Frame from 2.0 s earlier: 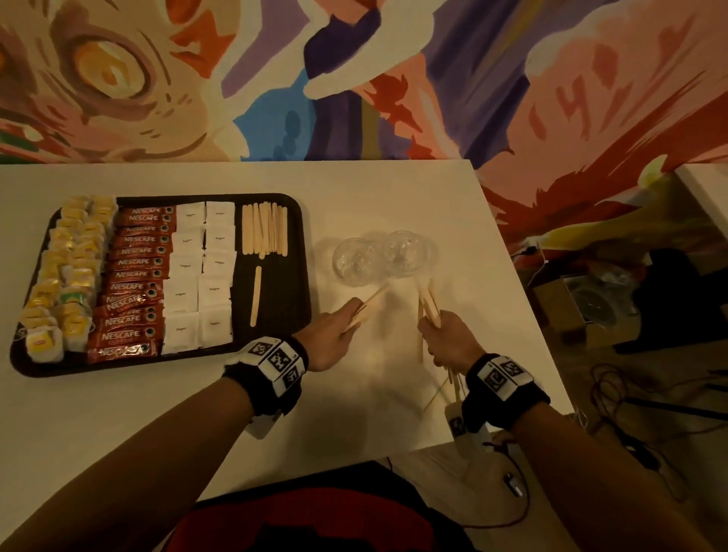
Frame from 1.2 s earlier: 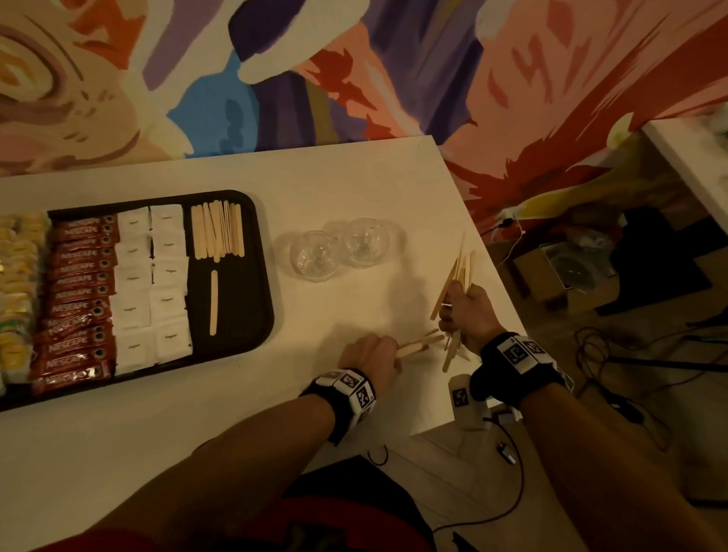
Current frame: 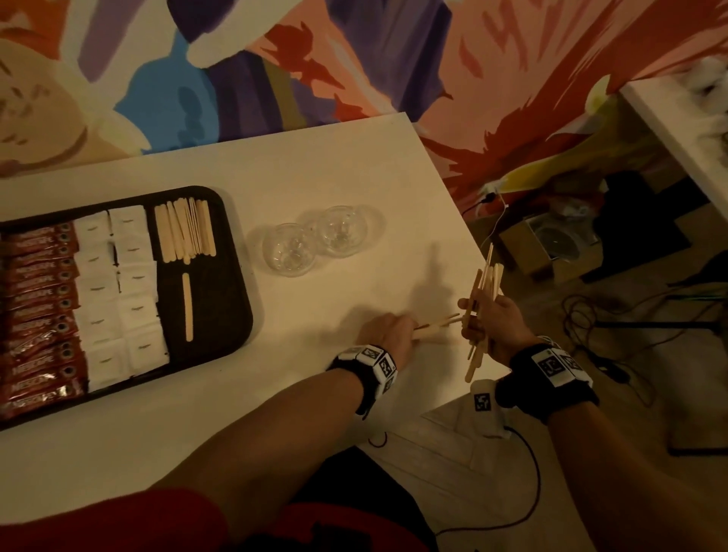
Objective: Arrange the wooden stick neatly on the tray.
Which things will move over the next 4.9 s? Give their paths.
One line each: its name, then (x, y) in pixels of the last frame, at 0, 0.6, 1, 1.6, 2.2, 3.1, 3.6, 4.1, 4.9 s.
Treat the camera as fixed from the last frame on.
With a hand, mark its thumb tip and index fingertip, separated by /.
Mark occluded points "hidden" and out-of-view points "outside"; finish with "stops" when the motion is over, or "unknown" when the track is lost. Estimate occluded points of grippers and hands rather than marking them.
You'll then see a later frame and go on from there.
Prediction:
bunch of wooden stir sticks: (483, 310) (361, 282) (224, 284) (209, 294) (200, 290) (195, 300) (196, 298) (189, 298) (196, 298)
small bunch of wooden stir sticks: (433, 328) (271, 289) (170, 286) (181, 298) hidden hidden hidden hidden hidden
left hand: (419, 336)/(414, 334) (270, 304)/(275, 321) (185, 311)/(191, 320) (196, 303)/(200, 323) (191, 309)/(185, 309) (224, 357)/(223, 368) (198, 345)/(177, 341) (170, 318)/(162, 336) (182, 287)/(179, 272)
right hand: (475, 288)/(469, 302) (340, 266)/(343, 279) (211, 293)/(209, 299) (204, 303)/(210, 311) (198, 297)/(208, 305) (199, 308)/(190, 278) (217, 320)/(204, 300) (214, 336)/(201, 311) (194, 300)/(194, 281)

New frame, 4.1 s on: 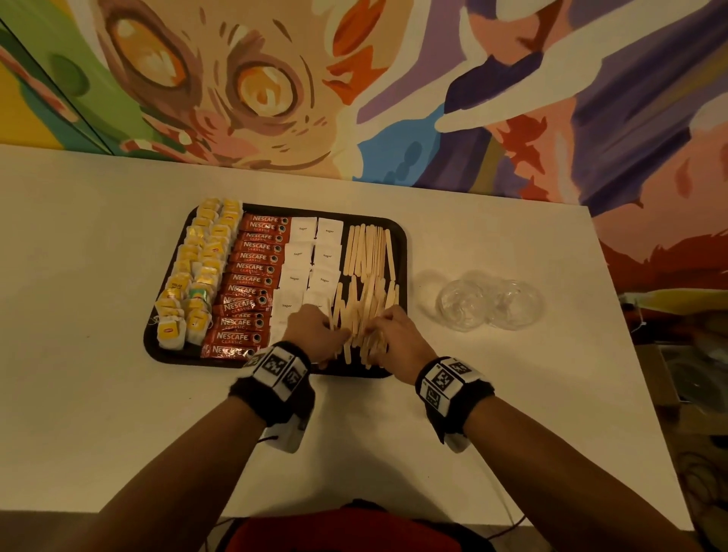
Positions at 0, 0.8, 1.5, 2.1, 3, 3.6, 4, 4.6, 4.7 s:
left hand: (348, 328)/(337, 341) (363, 304)/(360, 289) (356, 301)/(351, 295) (358, 312)/(355, 308) (362, 323)/(360, 301) (366, 328)/(360, 303) (351, 292)/(354, 263) (367, 326)/(365, 304) (366, 324)/(361, 290)
right hand: (372, 356)/(366, 329) (368, 319)/(368, 301) (369, 323)/(371, 300) (363, 319)/(371, 300) (365, 296)/(363, 269) (367, 299)/(368, 268) (364, 288)/(367, 277) (363, 328)/(370, 307) (361, 340)/(368, 308)

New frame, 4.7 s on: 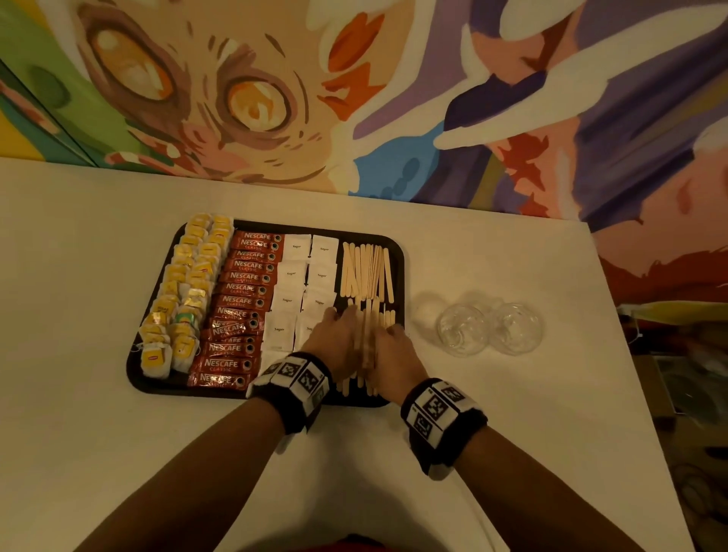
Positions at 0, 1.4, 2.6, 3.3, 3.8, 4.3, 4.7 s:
bunch of wooden stir sticks: (366, 344) (361, 355) (364, 339) (359, 337) (350, 289) stops
black tray with sachets: (272, 311) (272, 311) (272, 311) (272, 311) (272, 311) (275, 311) (273, 294)
left hand: (361, 349)/(357, 312) (365, 328)/(358, 299) (360, 352)/(364, 338) (364, 375)/(361, 343) (249, 351)/(242, 330) (138, 357)/(130, 344) (136, 340)/(133, 332)
right hand: (356, 367)/(364, 332) (359, 324)/(361, 305) (363, 378)/(358, 341) (359, 372)/(355, 340) (385, 370)/(389, 348) (372, 386)/(396, 364) (372, 364)/(393, 340)

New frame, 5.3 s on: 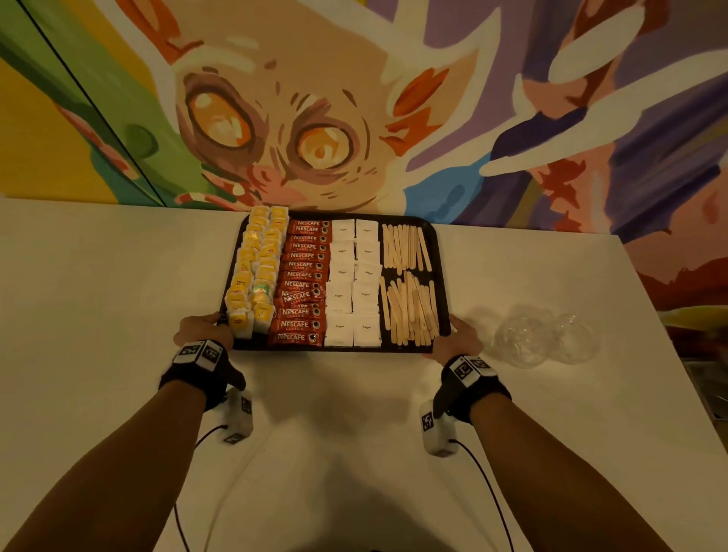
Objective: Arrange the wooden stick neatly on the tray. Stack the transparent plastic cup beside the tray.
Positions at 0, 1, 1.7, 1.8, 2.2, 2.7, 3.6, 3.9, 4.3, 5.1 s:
transparent plastic cup: (522, 340) (522, 340) (523, 343) (521, 341) (516, 337) (470, 289) (468, 267) (464, 269) (462, 260) (461, 259)
transparent plastic cup: (573, 338) (573, 338) (569, 339) (564, 337) (557, 334) (519, 263) (472, 232) (470, 233) (463, 230) (457, 228)
left hand: (228, 320)/(215, 317) (280, 300)/(270, 288) (540, 382)/(514, 310) (538, 376)/(514, 308) (542, 368)/(510, 311) (506, 303)/(453, 272) (500, 276)/(445, 250) (486, 286)/(454, 254) (488, 273)/(453, 252) (485, 273)/(451, 250)
right hand: (425, 334)/(441, 322) (464, 360)/(459, 352) (556, 362)/(598, 326) (551, 356)/(588, 322) (541, 350)/(571, 316) (520, 293)/(518, 247) (480, 255)/(473, 211) (478, 253)/(476, 216) (473, 251)/(470, 212) (468, 246)/(460, 208)

